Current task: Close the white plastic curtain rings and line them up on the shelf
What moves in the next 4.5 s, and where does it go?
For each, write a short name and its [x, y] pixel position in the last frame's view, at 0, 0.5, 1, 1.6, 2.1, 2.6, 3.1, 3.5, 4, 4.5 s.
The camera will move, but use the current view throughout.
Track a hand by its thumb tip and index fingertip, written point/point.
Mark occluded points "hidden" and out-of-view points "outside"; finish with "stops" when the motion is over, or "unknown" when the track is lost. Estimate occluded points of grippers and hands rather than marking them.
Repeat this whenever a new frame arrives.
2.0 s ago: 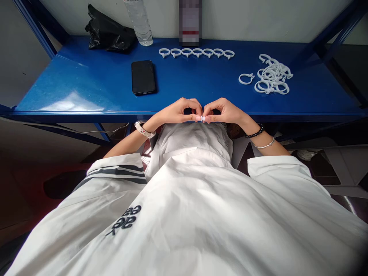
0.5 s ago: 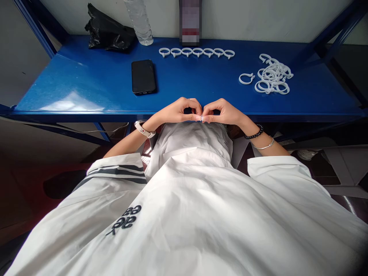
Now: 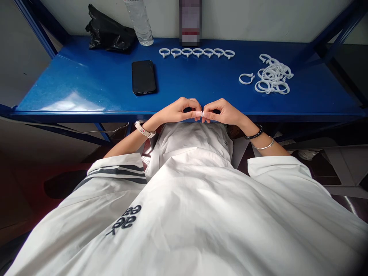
left hand: [206, 116]/[201, 120] [206, 118]/[200, 120] [205, 119]/[200, 120] [206, 115]/[201, 120] [204, 118]/[200, 120] [204, 121]/[199, 122] [203, 124]/[198, 123] stops

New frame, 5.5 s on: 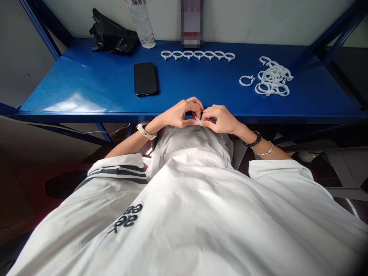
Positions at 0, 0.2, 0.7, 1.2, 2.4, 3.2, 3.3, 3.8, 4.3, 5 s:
white plastic curtain ring: [198, 120] [198, 120] [201, 119] [200, 118] [203, 113] [204, 123] [204, 123] [200, 120] [200, 119] [200, 111]
left hand: [205, 127]/[197, 123] [205, 127]/[197, 123] [205, 124]/[201, 122] [204, 123]/[201, 122] [204, 116]/[201, 119] [206, 128]/[200, 127] [206, 130]/[199, 128] [205, 128]/[201, 125] [205, 127]/[200, 123] [203, 123]/[212, 94]
right hand: [197, 123]/[209, 127] [196, 123]/[208, 127] [202, 122]/[205, 126] [199, 122]/[205, 126] [203, 113]/[205, 122] [204, 126]/[208, 130] [202, 128]/[207, 131] [199, 124]/[206, 127] [197, 121]/[206, 125] [201, 118]/[196, 117]

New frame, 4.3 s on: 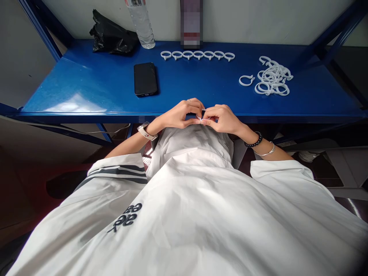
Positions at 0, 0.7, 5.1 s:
white plastic curtain ring: [200, 119] [200, 110] [165, 64]
white plastic curtain ring: [246, 81] [246, 81] [210, 96]
left hand: [205, 126]/[200, 123] [203, 122]/[211, 93] [186, 102]/[194, 80]
right hand: [197, 121]/[206, 125] [201, 117]/[196, 117] [207, 114]/[202, 104]

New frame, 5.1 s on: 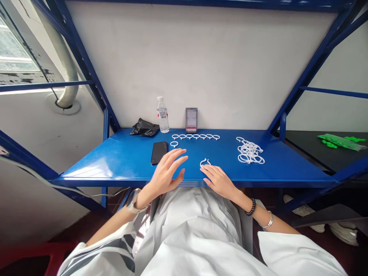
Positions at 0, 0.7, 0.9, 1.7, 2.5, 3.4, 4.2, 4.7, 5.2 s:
white plastic curtain ring: [205, 164] [199, 166] [197, 166] [198, 165] [197, 167] [199, 173] [198, 178] stops
left hand: [186, 173]/[192, 160] [196, 182]/[202, 168] [197, 182]/[201, 167] [199, 184]/[201, 168] [198, 183]/[198, 172] [200, 184]/[198, 176] [200, 185]/[198, 176] [198, 182]/[199, 176] [196, 182]/[201, 175]

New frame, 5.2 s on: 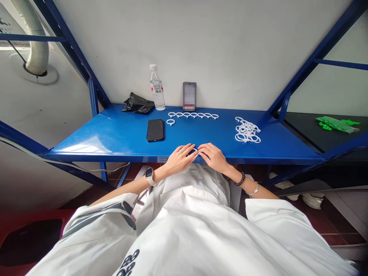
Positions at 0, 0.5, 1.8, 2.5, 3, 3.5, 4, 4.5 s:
white plastic curtain ring: [194, 153] [194, 153] [194, 155] [194, 154] [194, 153] [201, 148] [201, 149] [196, 152]
right hand: [200, 153]/[197, 154] [200, 152]/[196, 154] [200, 153]/[197, 154] [199, 154]/[198, 154] [198, 153]/[199, 154] [206, 144]/[205, 144] [204, 146]/[203, 145] [201, 150]/[201, 152]

